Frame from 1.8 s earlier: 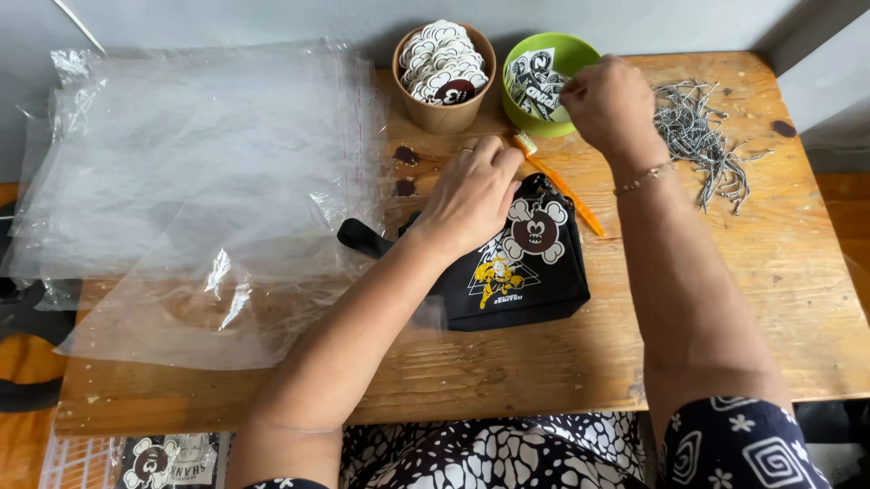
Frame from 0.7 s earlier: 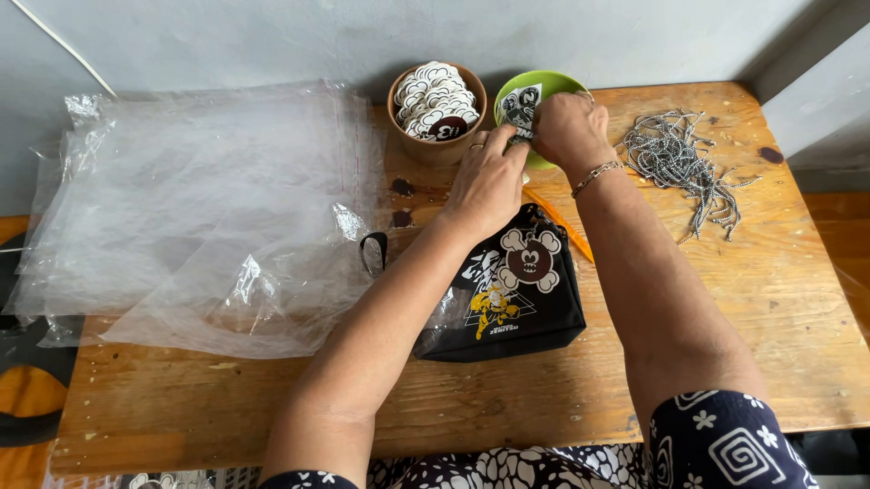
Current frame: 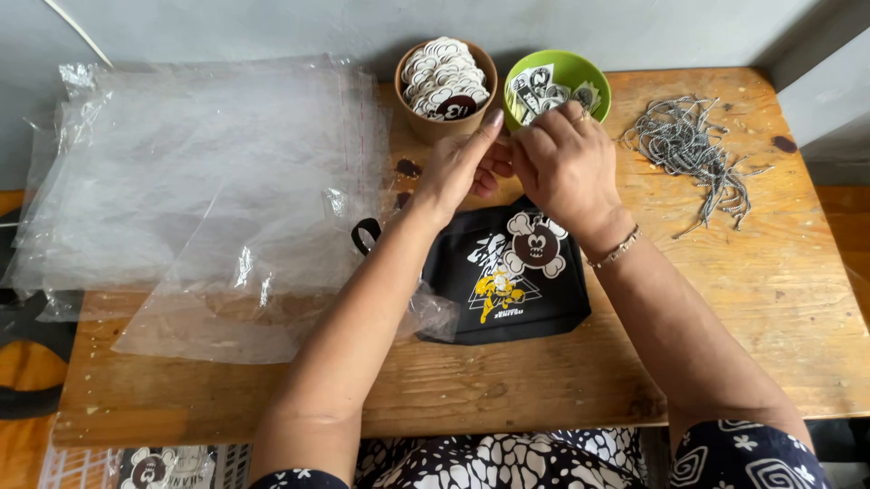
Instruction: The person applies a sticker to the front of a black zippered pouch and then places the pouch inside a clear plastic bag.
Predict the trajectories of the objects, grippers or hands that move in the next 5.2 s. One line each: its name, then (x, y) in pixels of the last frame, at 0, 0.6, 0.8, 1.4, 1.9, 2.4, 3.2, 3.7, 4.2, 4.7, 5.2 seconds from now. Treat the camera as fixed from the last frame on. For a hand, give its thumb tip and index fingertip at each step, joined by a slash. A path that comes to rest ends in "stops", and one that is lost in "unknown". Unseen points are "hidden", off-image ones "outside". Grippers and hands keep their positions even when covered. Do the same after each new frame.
black and white CHIPIND sticker: hidden (483, 227) (483, 242) (495, 294) (486, 295) (498, 287) (498, 263) (489, 320) stops
left hand: (503, 113)/(513, 155) (468, 223)/(466, 220) (465, 238)/(467, 235) (467, 304)/(471, 292) (479, 290)/(480, 294) (488, 299)/(488, 291) (502, 287)/(483, 263) (474, 325)/(466, 292) (474, 327)/(467, 290) (473, 328)/(468, 288) (480, 306)/(467, 281)
right hand: (513, 137)/(522, 138) (494, 228)/(495, 213) (506, 248)/(502, 235) (528, 292)/(520, 281) (516, 289)/(510, 279) (517, 278)/(507, 271) (517, 271)/(511, 267) (501, 310)/(497, 306) (506, 317)/(504, 303) (510, 317)/(508, 308) (515, 285)/(516, 277)

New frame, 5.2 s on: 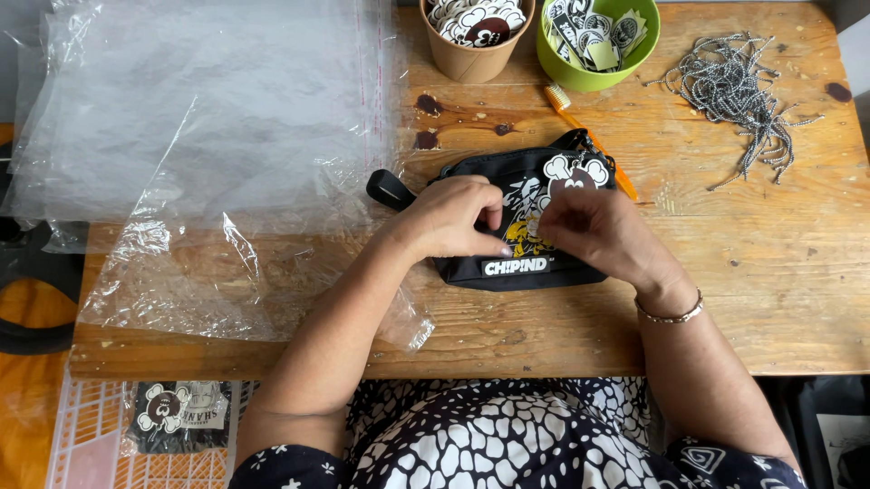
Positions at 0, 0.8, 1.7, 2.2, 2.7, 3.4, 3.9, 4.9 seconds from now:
black zippered pouch with skull tag: (522, 219) (517, 235) (535, 251) (536, 232) (529, 223) (518, 209) (517, 219) (515, 218)
black and white CHIPIND sticker: (515, 266) (504, 277) (502, 288) (492, 263) (483, 250) (462, 209) (461, 212) (459, 217)
left hand: (504, 253)/(492, 228) (475, 180)/(456, 159) (491, 147)/(489, 131) (506, 148)/(499, 145) (510, 170)/(500, 160) (479, 150)/(478, 141) (485, 150)/(482, 140) (474, 145)/(475, 139)
right hand: (542, 233)/(543, 225) (540, 201)/(544, 169) (540, 191)/(538, 177) (561, 172)/(557, 171) (559, 164)/(558, 164) (533, 173)/(539, 149) (534, 179)/(541, 169) (546, 178)/(564, 153)

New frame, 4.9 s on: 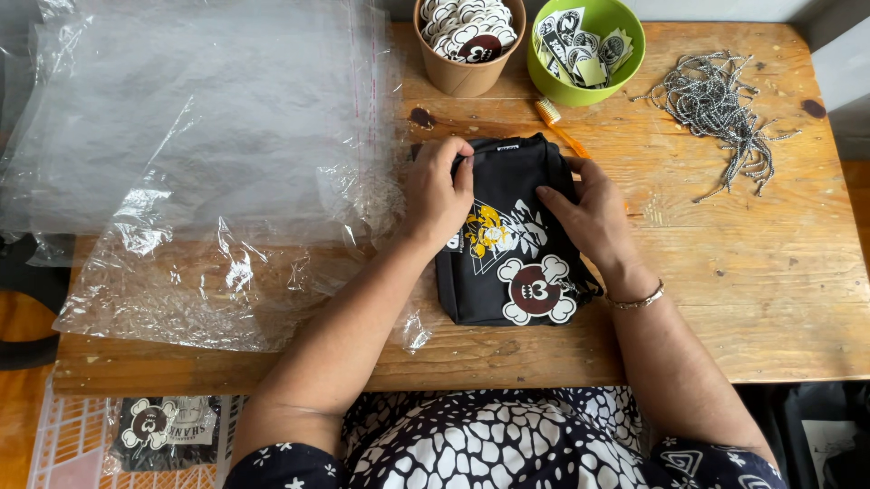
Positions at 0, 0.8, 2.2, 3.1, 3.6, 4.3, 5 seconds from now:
left hand: (467, 158)/(469, 152) (450, 197)/(449, 179) (443, 201)/(440, 189) (447, 226)/(451, 214) (441, 226)/(448, 213) (441, 219)/(448, 205) (493, 185)/(483, 177)
right hand: (538, 191)/(555, 166) (535, 189)/(555, 158) (460, 253)/(449, 231) (473, 260)/(464, 237) (465, 265)/(463, 248) (469, 251)/(459, 225) (502, 232)/(505, 190)

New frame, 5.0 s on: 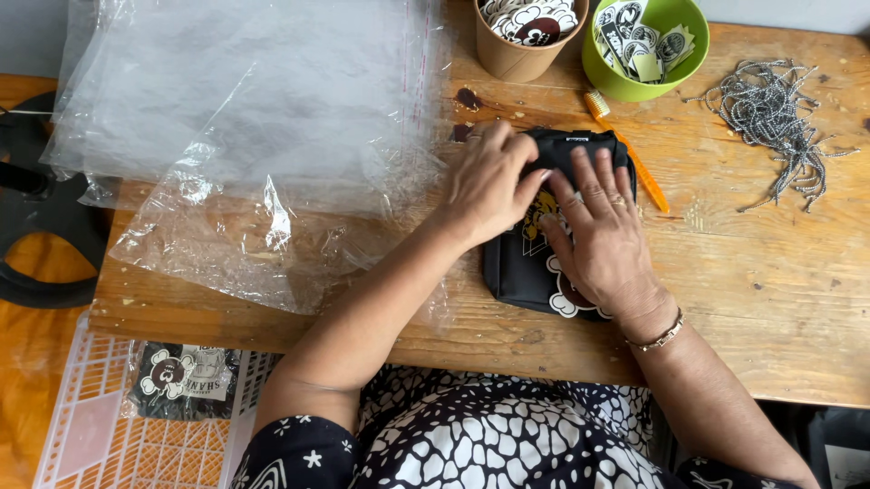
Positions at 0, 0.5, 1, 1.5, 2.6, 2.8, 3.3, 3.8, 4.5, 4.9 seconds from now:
clear plastic bag: (290, 221) (290, 221) (290, 221) (290, 221) (290, 221) (290, 221) (296, 229) (372, 228) (310, 252) (308, 249)
left hand: (538, 170)/(529, 161) (575, 213)/(567, 150) (574, 217)/(563, 152) (576, 218)/(553, 157) (523, 140)/(553, 124) (489, 121)/(529, 108) (435, 81)/(515, 95) (552, 179)/(533, 164) (529, 195)/(542, 190) (452, 234)/(441, 221)
right hand: (543, 218)/(552, 176) (538, 226)/(561, 165) (540, 228)/(559, 164) (541, 229)/(561, 167) (539, 233)/(570, 171) (557, 222)/(585, 175) (447, 282)/(448, 284) (536, 180)/(536, 181) (523, 204)/(514, 195) (498, 230)/(494, 219)

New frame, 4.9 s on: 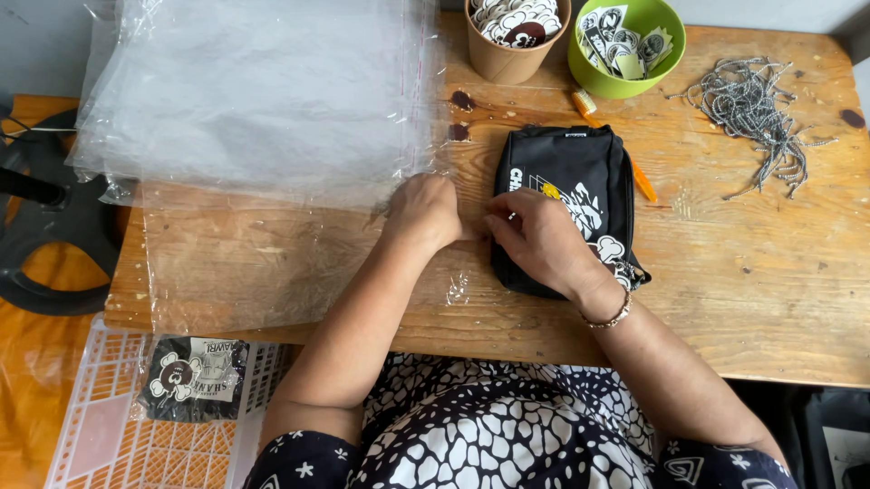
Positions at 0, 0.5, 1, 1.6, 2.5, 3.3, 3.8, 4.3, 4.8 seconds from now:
black zippered pouch with skull tag: (563, 212) (563, 212) (563, 212) (563, 212) (563, 212) (563, 212) (565, 214) (548, 209) (541, 218)
black and white CHIPIND sticker: (514, 190) (514, 190) (514, 190) (514, 190) (514, 190) (514, 190) (515, 196) (493, 200) (487, 203)
clear plastic bag: (313, 242) (319, 238) (343, 223) (349, 223) (373, 234) stops
left hand: (449, 228)/(439, 217) (451, 225)/(443, 217) (468, 183)/(462, 185) (477, 186)/(474, 182) (499, 197)/(496, 200) (439, 184)/(437, 161) (455, 195)/(460, 204) (463, 194)/(468, 199) (465, 198)/(474, 198)
right hand: (492, 219)/(488, 210) (502, 210)/(495, 203) (489, 211)/(476, 212) (486, 221)/(480, 227) (511, 183)/(494, 198) (517, 210)/(523, 183) (606, 200)/(639, 192) (584, 203)/(605, 193) (585, 181)/(607, 151)

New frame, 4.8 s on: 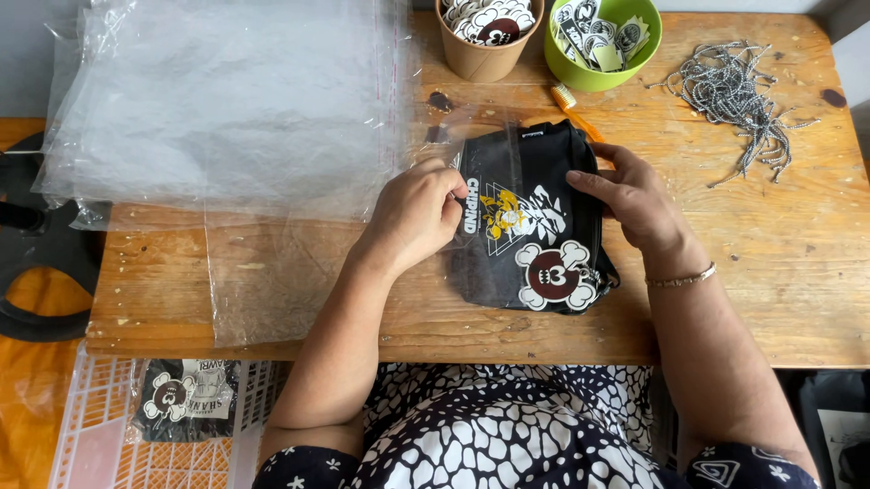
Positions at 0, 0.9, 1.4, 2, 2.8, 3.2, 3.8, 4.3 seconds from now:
black zippered pouch with skull tag: (526, 217) (533, 209) (594, 196) (614, 182) (540, 216) (530, 225) (514, 234) (506, 237)
black and white CHIPIND sticker: (470, 205) (478, 206) (536, 182) (550, 161) (488, 202) (478, 207) hidden hidden
clear plastic bag: (359, 240) (358, 240) (359, 240) (380, 230) (372, 225) (365, 226) (363, 212) (371, 200)
left hand: (446, 202)/(456, 201) (445, 202)/(455, 201) (480, 199)/(453, 202) (490, 219)/(494, 209) (484, 140)/(465, 113) (484, 127)/(483, 121) (519, 136)/(518, 124) (536, 132)/(536, 119)
right hand: (567, 178)/(588, 145) (564, 182)/(567, 181) (640, 168)/(643, 163) (669, 152)/(677, 144) (574, 187)/(584, 174) (568, 202)/(573, 171) (558, 206)/(564, 162) (550, 208)/(562, 167)

